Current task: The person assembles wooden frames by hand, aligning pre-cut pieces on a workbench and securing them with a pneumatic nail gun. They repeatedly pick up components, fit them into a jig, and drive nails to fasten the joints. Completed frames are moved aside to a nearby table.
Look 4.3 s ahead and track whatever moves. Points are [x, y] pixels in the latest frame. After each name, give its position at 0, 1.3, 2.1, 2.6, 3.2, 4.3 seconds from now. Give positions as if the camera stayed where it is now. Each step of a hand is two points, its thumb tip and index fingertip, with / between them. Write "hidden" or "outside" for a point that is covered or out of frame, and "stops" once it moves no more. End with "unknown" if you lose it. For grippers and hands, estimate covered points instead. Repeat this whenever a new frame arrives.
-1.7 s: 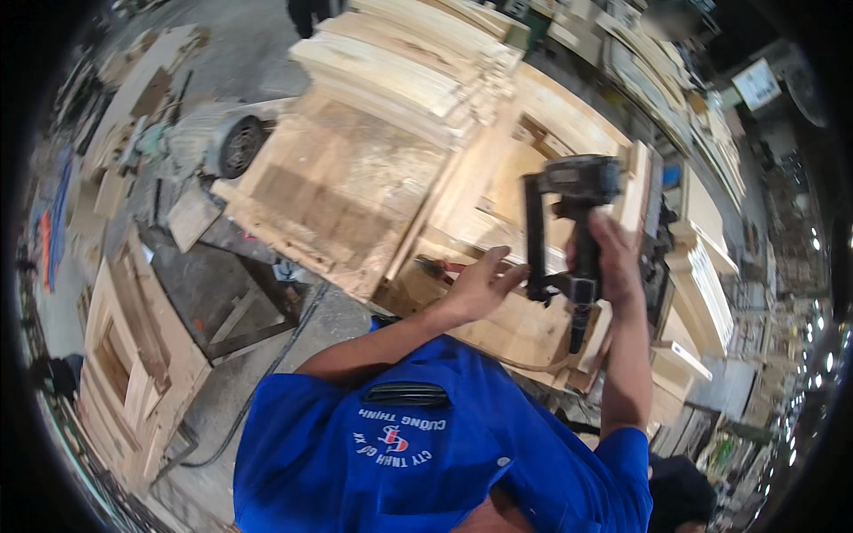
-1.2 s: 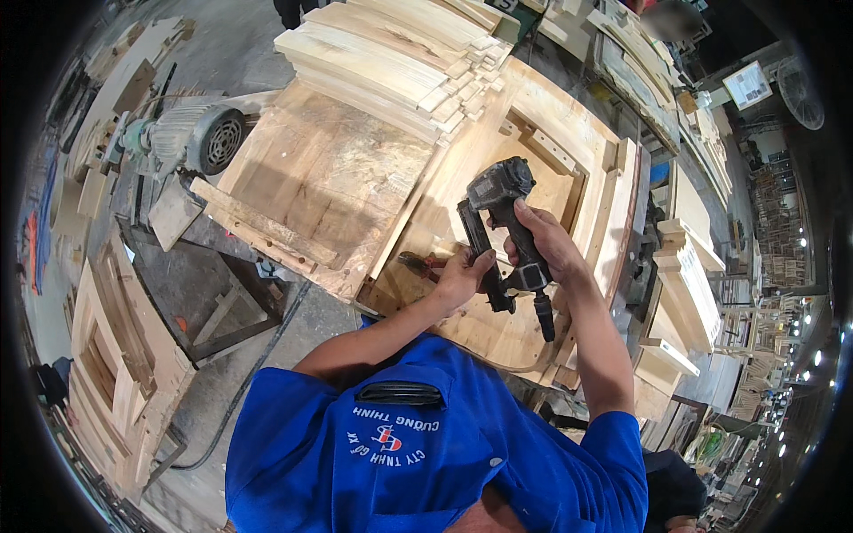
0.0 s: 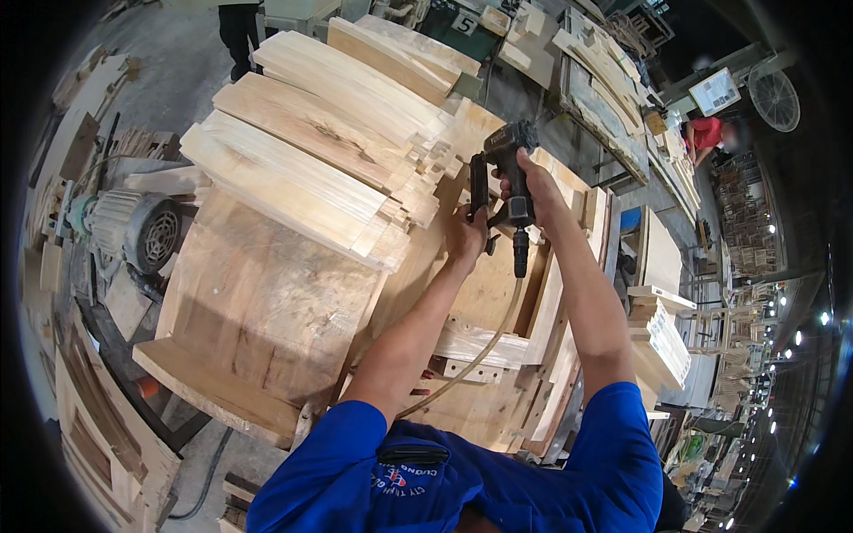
black pneumatic nail gun: [509, 180] [586, 262] [555, 380] [601, 348] [329, 335] [259, 307]
left hand: [484, 209]/[482, 212] [560, 275]/[553, 279] [530, 387]/[513, 380] [552, 363]/[546, 341] [244, 395]/[232, 354] [124, 354]/[129, 322]
right hand: [520, 148]/[499, 170] [606, 238]/[586, 248] [580, 366]/[555, 374] [637, 362]/[615, 337] [371, 310]/[324, 300] [542, 298]/[565, 293]

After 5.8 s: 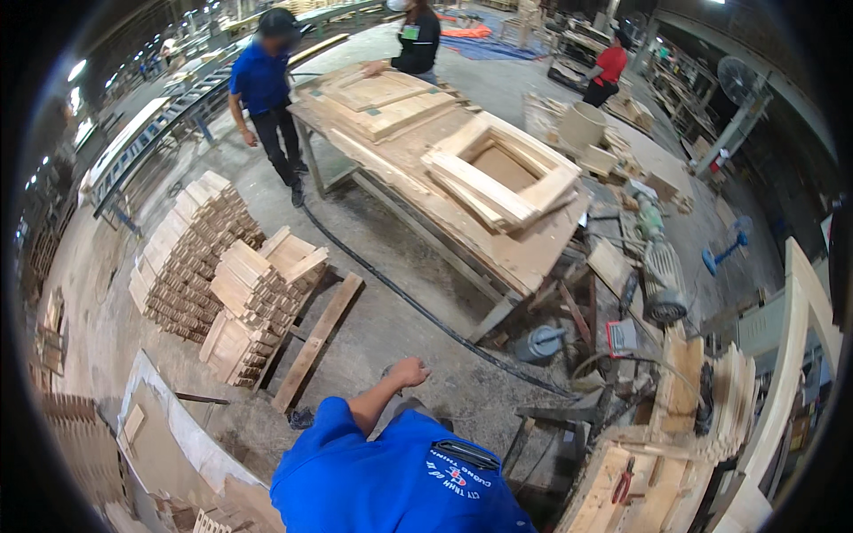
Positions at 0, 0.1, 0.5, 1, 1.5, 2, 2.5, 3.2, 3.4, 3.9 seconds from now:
assembled wooden frame: hidden hidden [650, 219] [568, 182] [547, 175] [531, 174] [517, 170] [503, 161] stops
left hand: [436, 369]/[427, 367] [401, 359]/[394, 362] [291, 340]/[294, 355] [306, 380]/[308, 388] [314, 306]/[319, 310] [324, 319]/[322, 324] [306, 258]/[308, 261] [309, 268]/[306, 280] [308, 264]/[304, 276] [318, 257]/[314, 268]

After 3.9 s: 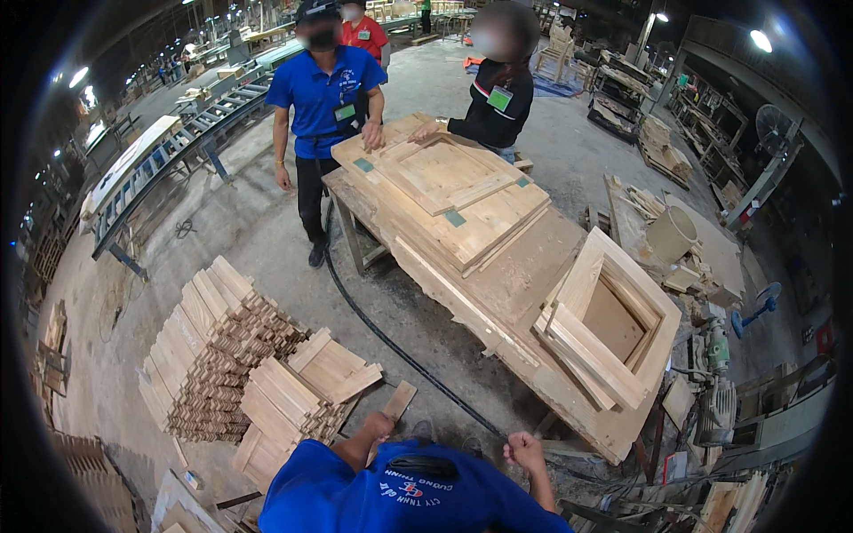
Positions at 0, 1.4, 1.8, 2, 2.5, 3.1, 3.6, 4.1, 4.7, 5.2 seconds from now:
short tenoned wooden rail: hidden hidden hidden hidden [735, 501] [735, 501] [735, 501] [735, 501] [735, 502] outside
left hand: [397, 420]/[394, 433] [545, 530]/[543, 529] outside outside outside outside unknown
right hand: [509, 434]/[507, 441] outside outside outside unknown

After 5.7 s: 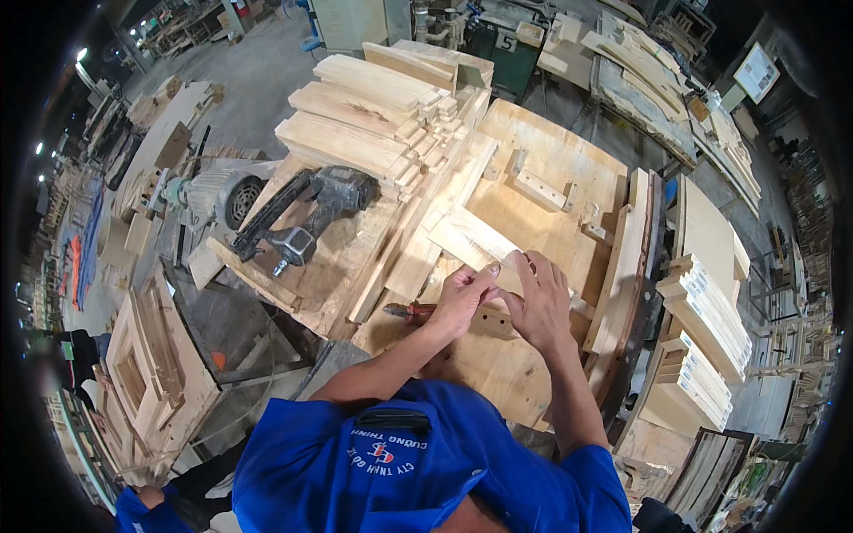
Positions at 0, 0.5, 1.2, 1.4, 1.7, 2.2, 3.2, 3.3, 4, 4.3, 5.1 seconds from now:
long mortised wooden stile: [440, 220] [440, 220] [440, 220] [440, 220] [440, 220] [449, 206] [449, 205] [448, 205] [440, 214] [431, 232] [465, 182]
short tenoned wooden rail: [496, 257] [503, 295] [533, 286] [520, 323] [515, 304] [501, 296] stops
short tenoned wooden rail: [377, 81] [377, 81] [377, 81] [377, 81] [377, 81] [377, 81] [377, 81] [377, 81] [378, 81] [445, 168] [553, 168]
left hand: [492, 266]/[487, 279] [484, 282]/[488, 279] [489, 312]/[490, 297] [485, 323]/[495, 310] [438, 308]/[431, 296] [404, 277]/[405, 290] [407, 271]/[410, 287] [406, 271]/[409, 285] [419, 275]/[427, 275] [441, 202]/[451, 200] [472, 207]/[469, 177]
right hand: [504, 297]/[519, 256] [527, 299]/[515, 292] [541, 326]/[544, 321] [526, 329]/[532, 298] [513, 327]/[508, 291] [496, 317]/[486, 288] [489, 314]/[478, 285] [487, 311]/[477, 284] [408, 108]/[423, 85] [529, 186]/[515, 183] [565, 196]/[566, 165]

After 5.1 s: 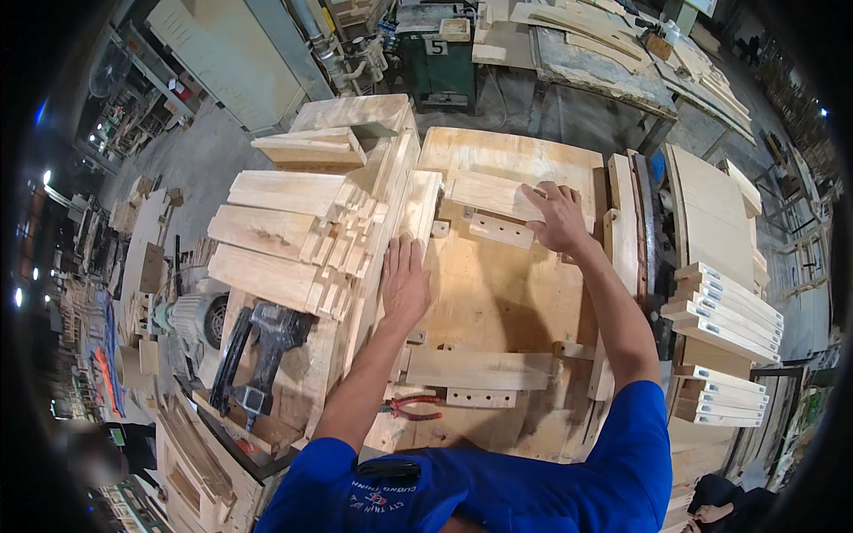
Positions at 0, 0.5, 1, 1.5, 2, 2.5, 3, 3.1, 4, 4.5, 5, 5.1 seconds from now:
long mortised wooden stile: [412, 253] [411, 257] [410, 251] [411, 257] [408, 268] [402, 278] stops
long mortised wooden stile: [720, 377] [720, 377] [720, 377] [720, 377] [720, 377] [731, 379] [592, 386] [577, 387] [586, 293] [588, 288] [582, 302] [580, 299]
left hand: [431, 273]/[418, 241] [421, 275]/[414, 245] [420, 273]/[416, 246] [420, 275]/[414, 245] [426, 269]/[418, 242] [683, 363]/[690, 342] [494, 403]/[496, 387] [478, 422]/[482, 406] [581, 286]/[577, 289] [581, 284]/[578, 287] [579, 280]/[577, 285] [577, 278]/[575, 281]
right hand: [533, 226]/[524, 188] [521, 221]/[509, 194] [515, 225]/[509, 198] [504, 221]/[503, 201] [477, 346]/[479, 323] [550, 452]/[551, 431] [570, 383]/[592, 370] [549, 389]/[579, 374] [569, 324]/[594, 309] [570, 321]/[585, 308] [491, 396]/[509, 379] [480, 382]/[500, 358]

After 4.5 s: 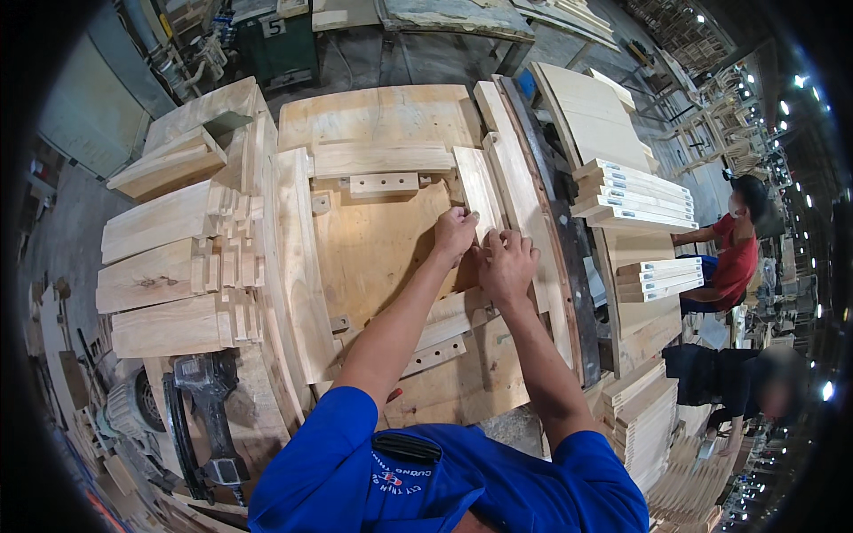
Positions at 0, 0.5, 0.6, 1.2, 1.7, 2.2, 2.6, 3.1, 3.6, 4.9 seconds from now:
short tenoned wooden rail: [433, 322] [433, 322] [430, 328] [431, 325] [429, 323] [426, 326] [420, 328] [410, 334] stops
long mortised wooden stile: [486, 213] [484, 228] [481, 227] [482, 227] [484, 226] [476, 224] stops
left hand: [476, 212]/[474, 216] [473, 209]/[472, 214] [470, 208]/[469, 211] [469, 203]/[468, 206] [471, 202]/[469, 208] [469, 205]/[466, 209] [456, 229]/[451, 228] [446, 355]/[434, 295] stops
right hand: [480, 251]/[491, 233] [437, 352]/[447, 328] [420, 344]/[429, 313] [412, 337]/[423, 303] [413, 337]/[423, 302] [412, 337]/[422, 299] [419, 348]/[432, 312] [459, 387]/[473, 367] stops

